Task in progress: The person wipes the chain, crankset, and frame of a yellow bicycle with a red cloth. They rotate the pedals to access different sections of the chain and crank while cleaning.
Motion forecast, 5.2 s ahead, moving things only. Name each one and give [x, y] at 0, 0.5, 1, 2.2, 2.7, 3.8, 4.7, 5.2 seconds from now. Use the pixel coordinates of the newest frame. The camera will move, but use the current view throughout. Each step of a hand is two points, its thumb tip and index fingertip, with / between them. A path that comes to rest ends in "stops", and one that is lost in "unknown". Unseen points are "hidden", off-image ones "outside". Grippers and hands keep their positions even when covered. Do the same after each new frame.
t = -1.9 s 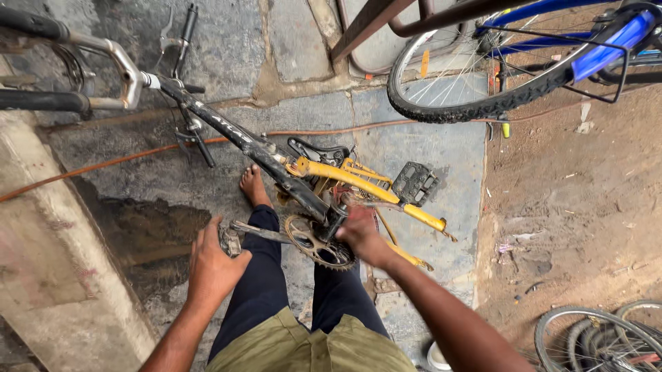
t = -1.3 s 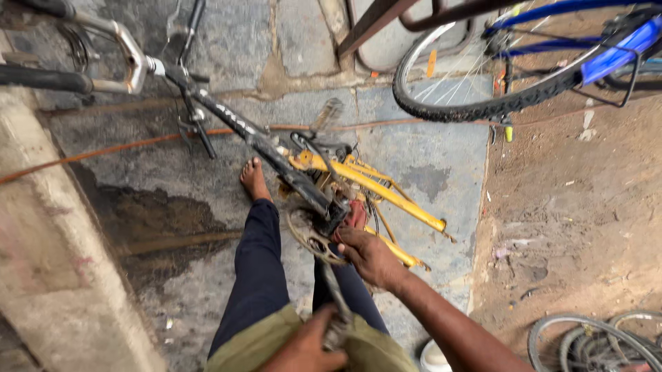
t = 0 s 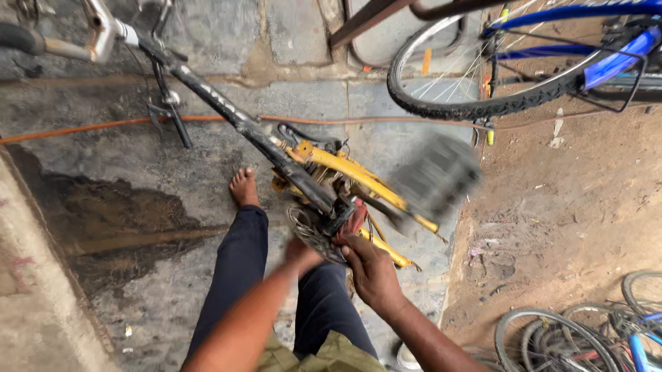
red cloth: [353, 221] [352, 218] [338, 229] [361, 220] [368, 209] [376, 233] [341, 234] [339, 236]
bicycle crankset with black pedals: [325, 227] [321, 218] [334, 220] [312, 232] [312, 232] [309, 224] [307, 230] [313, 240]
left hand: [332, 228]/[320, 218] [312, 343]/[319, 306] [270, 217]/[253, 183] [281, 194]/[283, 192] [267, 186]/[269, 188] [304, 295]/[284, 244] [341, 353]/[338, 342] [259, 350]/[253, 337]
right hand: [347, 246]/[341, 238] [338, 238]/[332, 229] [401, 258]/[378, 251] [405, 230]/[398, 219] [435, 215]/[424, 202] [384, 248]/[376, 239] [355, 262]/[343, 253] [354, 259]/[341, 247]

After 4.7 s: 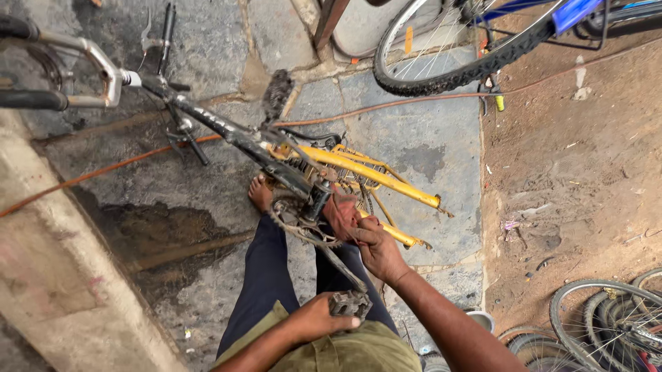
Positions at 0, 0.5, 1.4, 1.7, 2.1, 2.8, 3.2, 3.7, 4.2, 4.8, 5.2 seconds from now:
red cloth: [340, 214] [341, 217] [347, 202] [350, 206] [347, 209] [343, 207] [345, 205] [362, 202] [340, 216] [339, 199] [337, 197]
left hand: [356, 324]/[355, 316] [275, 324]/[271, 315] [271, 216]/[259, 197] [348, 255]/[343, 250] [343, 333]/[342, 310] [321, 230]/[318, 223] [300, 347]/[314, 317] [221, 249]/[210, 224] [219, 250]/[205, 225] [233, 276]/[224, 244] [357, 303]/[354, 284]
right hand: [358, 238]/[344, 230] [359, 237]/[344, 227] [357, 227]/[342, 219] [361, 231]/[341, 218] [358, 234]/[335, 220] [359, 234]/[339, 222] [355, 228]/[333, 218] [382, 203]/[377, 206] [367, 232]/[358, 234] [326, 224]/[325, 220] [324, 228]/[320, 220]

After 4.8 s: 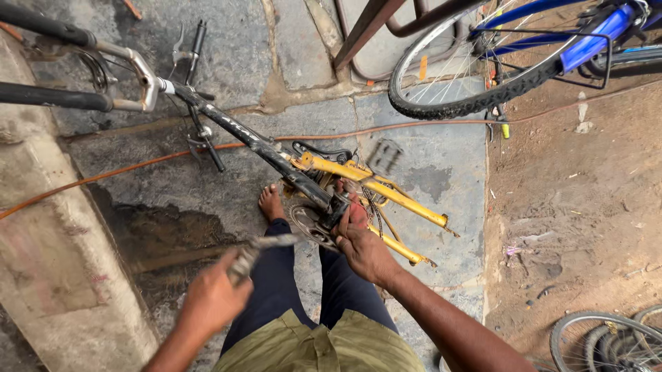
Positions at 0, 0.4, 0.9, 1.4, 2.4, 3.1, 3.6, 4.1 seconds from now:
red cloth: [355, 214] [354, 212] [393, 218] [418, 296] [352, 204] [326, 234] [323, 220] [336, 222]
left hand: [245, 284]/[238, 250] [364, 321]/[361, 301] [313, 280]/[305, 280] [365, 274]/[368, 259] [335, 277]/[348, 274] [252, 209]/[257, 202] [239, 185]/[229, 184] [254, 185]/[246, 180]
right hand: [341, 238]/[339, 234] [340, 243]/[335, 234] [437, 232]/[430, 219] [477, 310]/[460, 293] [340, 254]/[350, 237] [347, 248]/[344, 239] [336, 229]/[342, 224] [337, 234]/[336, 228]

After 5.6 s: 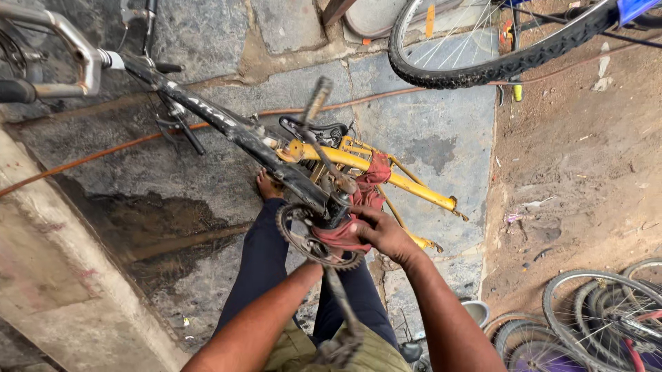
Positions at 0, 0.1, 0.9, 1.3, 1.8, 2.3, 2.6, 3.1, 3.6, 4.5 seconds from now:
red cloth: [350, 222] [350, 225] [328, 257] [285, 273] [271, 263] [286, 302] [316, 280] [227, 249] outside [465, 346]
bicycle crankset with black pedals: [323, 229] [323, 230] [311, 222] stops
left hand: [338, 225]/[354, 219] [347, 234]/[357, 229] [339, 284]/[346, 281] [255, 256]/[246, 243] [266, 272]/[266, 255] [265, 322]/[259, 316] [287, 264]/[280, 259] [278, 253]/[277, 249] outside [334, 319]/[335, 297]
right hand: [350, 232]/[347, 216] [355, 225]/[347, 218] [356, 268]/[358, 261] [343, 292]/[344, 295] [335, 266]/[336, 276] [327, 257]/[331, 273] [342, 329]/[350, 333] [333, 324]/[335, 331] [358, 251]/[347, 271] [378, 331]/[373, 308]

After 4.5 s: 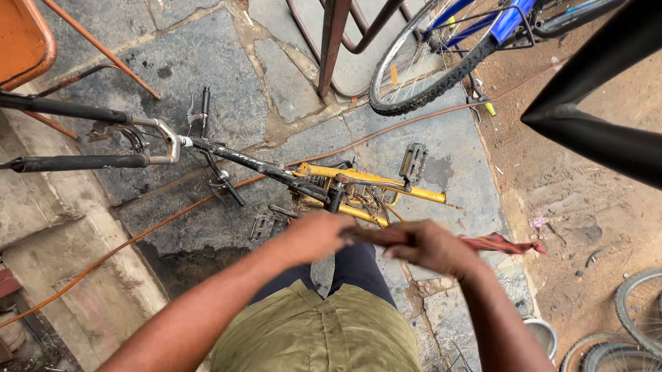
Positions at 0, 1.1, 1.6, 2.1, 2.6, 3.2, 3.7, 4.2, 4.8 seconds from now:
red cloth: [455, 243] [382, 204] [459, 238] [399, 219] [386, 195] [367, 195] [396, 203] [354, 183] [391, 209]
left hand: [352, 243]/[350, 232] [319, 201]/[317, 199] [227, 203]/[216, 197] [260, 233]/[254, 221] [323, 271]/[318, 257] [342, 277]/[336, 261] [301, 222]/[298, 221] [307, 241]/[304, 241] [314, 207]/[314, 176]
right hand: [389, 252]/[384, 240] [393, 209]/[404, 207] [462, 232]/[477, 238] [407, 219]/[410, 217] [346, 209]/[342, 204] [391, 180]/[391, 175] [352, 210]/[340, 196] [348, 216]/[349, 217] [377, 210]/[371, 194]

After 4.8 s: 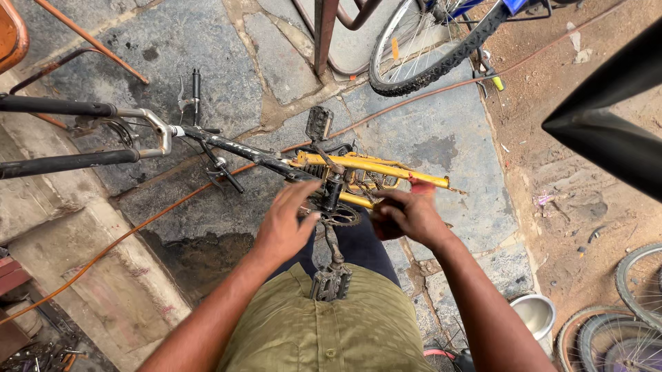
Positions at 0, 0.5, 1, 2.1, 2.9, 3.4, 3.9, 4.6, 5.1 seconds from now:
red cloth: [398, 212] [403, 187] [361, 178] [355, 170] [366, 167] [362, 164] [385, 171] [361, 163] [356, 166]
left hand: [317, 217]/[315, 185] [349, 212]/[348, 198] [347, 218]/[352, 210] [301, 192]/[288, 194] [320, 206]/[315, 202] [318, 206]/[309, 207] [307, 199]/[305, 195] [315, 196]/[320, 199] [299, 193]/[294, 190]
right hand: [384, 213]/[377, 196] [446, 199]/[444, 187] [352, 219]/[345, 205] [342, 194]/[350, 199] [360, 192]/[365, 188] [362, 198]/[370, 194] [352, 199]/[351, 195] [347, 207]/[338, 200] [352, 206]/[349, 198]

